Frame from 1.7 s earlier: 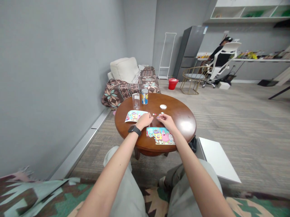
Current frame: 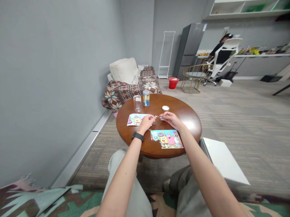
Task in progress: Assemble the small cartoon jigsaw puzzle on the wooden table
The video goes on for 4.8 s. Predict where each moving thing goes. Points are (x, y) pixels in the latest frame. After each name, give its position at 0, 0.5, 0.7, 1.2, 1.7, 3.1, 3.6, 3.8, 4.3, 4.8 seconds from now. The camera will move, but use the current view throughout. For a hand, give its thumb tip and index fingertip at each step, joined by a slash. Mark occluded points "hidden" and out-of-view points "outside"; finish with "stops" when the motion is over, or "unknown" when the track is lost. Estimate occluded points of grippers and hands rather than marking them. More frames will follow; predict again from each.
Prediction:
left hand: (155, 118)/(155, 121) (153, 119)/(153, 118) (153, 119)/(153, 118) (154, 120)/(153, 119) (153, 119)/(153, 119) (153, 120)/(154, 118) (155, 122)/(156, 120) (155, 122)/(156, 122) (154, 122)/(154, 121) (156, 124)/(155, 123)
right hand: (163, 117)/(165, 116) (163, 117)/(166, 116) (163, 117)/(165, 116) (163, 116)/(165, 116) (163, 116)/(165, 115) (166, 122)/(162, 120) (162, 119)/(164, 117) stops

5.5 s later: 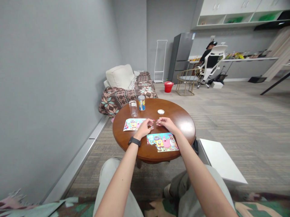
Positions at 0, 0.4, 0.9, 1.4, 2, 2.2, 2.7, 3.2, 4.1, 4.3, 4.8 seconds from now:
right hand: (157, 122)/(158, 123) (157, 121)/(157, 121) (157, 123)/(158, 122) (157, 121)/(157, 121) (157, 120)/(157, 121) (157, 120)/(158, 121) (156, 121)/(157, 122) (161, 137)/(162, 135) (157, 121)/(160, 121) (156, 123)/(160, 122) (157, 121)/(157, 120)

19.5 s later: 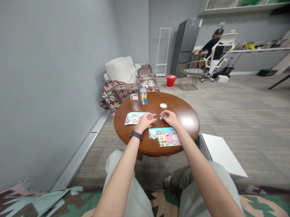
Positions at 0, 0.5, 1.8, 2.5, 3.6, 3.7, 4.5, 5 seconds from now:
left hand: (157, 121)/(153, 118) (154, 118)/(153, 117) (154, 118)/(152, 117) (153, 114)/(156, 116) (155, 120)/(153, 120) stops

